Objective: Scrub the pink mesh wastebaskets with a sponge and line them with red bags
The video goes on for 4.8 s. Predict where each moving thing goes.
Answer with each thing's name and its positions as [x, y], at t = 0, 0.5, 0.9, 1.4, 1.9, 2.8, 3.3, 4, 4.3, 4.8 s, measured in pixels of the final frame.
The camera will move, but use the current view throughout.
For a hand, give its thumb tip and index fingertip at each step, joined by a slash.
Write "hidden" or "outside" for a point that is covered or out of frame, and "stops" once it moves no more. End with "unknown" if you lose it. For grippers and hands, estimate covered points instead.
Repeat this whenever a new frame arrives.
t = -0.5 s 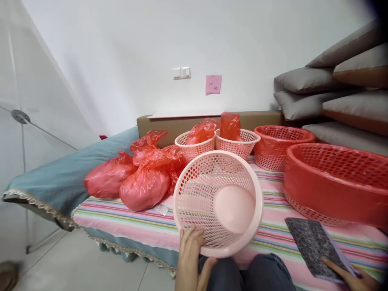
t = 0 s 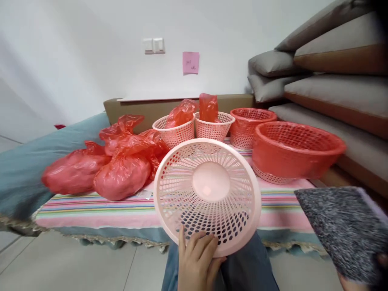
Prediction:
pink mesh wastebasket: [207, 196] [226, 204] [242, 211] [236, 216] [231, 211] [234, 214] stops
gray and purple sponge cloth: hidden [246, 247] [217, 244] [212, 242] [231, 236] outside [247, 288] [224, 237] [247, 254] [252, 249]

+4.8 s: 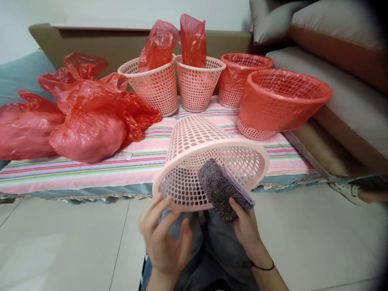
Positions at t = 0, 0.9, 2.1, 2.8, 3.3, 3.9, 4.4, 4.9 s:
pink mesh wastebasket: [208, 164] [215, 164] [216, 163] [217, 165] [216, 165] [209, 168] stops
gray and purple sponge cloth: [223, 190] [210, 159] [201, 186] [196, 183] [205, 159] [190, 200] [201, 197] [199, 197]
left hand: [183, 214]/[181, 206] [173, 178]/[170, 172] [176, 171]/[172, 164] [178, 174]/[175, 165] [179, 177]/[176, 167] [167, 185]/[162, 177] stops
right hand: [226, 196]/[226, 184] [207, 172]/[202, 156] [210, 204]/[204, 185] [204, 204]/[193, 182] [202, 165]/[198, 148] [199, 209]/[189, 194] [211, 201]/[212, 191] [206, 217]/[195, 200]

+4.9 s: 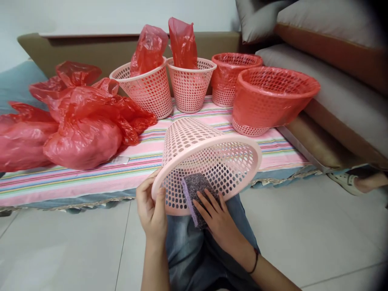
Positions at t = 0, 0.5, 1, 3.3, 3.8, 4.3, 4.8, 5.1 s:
pink mesh wastebasket: [204, 167] [204, 166] [204, 166] [200, 111] [195, 108] [200, 111] [199, 109] [200, 114]
gray and purple sponge cloth: [198, 197] [197, 195] [193, 161] [193, 122] [185, 126] [195, 115] [187, 124] [187, 136]
left hand: [163, 186]/[156, 178] [163, 186]/[159, 176] [161, 186]/[158, 175] [181, 101]/[181, 100] [167, 97]/[170, 103] [177, 104]/[179, 102] [173, 101]/[175, 100] [173, 106]/[170, 100]
right hand: [206, 216]/[193, 200] [207, 216]/[190, 195] [198, 167]/[187, 152] [187, 127]/[186, 118] [181, 127]/[180, 129] [192, 122]/[190, 112] [186, 130]/[181, 129] [190, 143]/[182, 138]

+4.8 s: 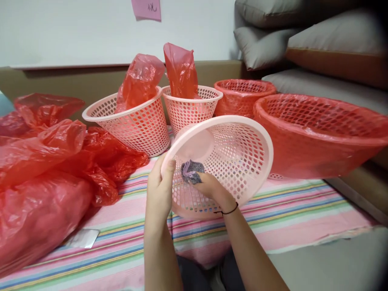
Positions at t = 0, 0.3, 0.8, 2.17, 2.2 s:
pink mesh wastebasket: [216, 167] [222, 179] hidden [244, 280] [245, 279]
gray and purple sponge cloth: [192, 171] [196, 198] outside [204, 288] outside
left hand: [172, 157]/[176, 149] [172, 171]/[168, 154] unknown
right hand: [191, 182]/[185, 179] [202, 214]/[187, 202] outside outside/[191, 288] outside

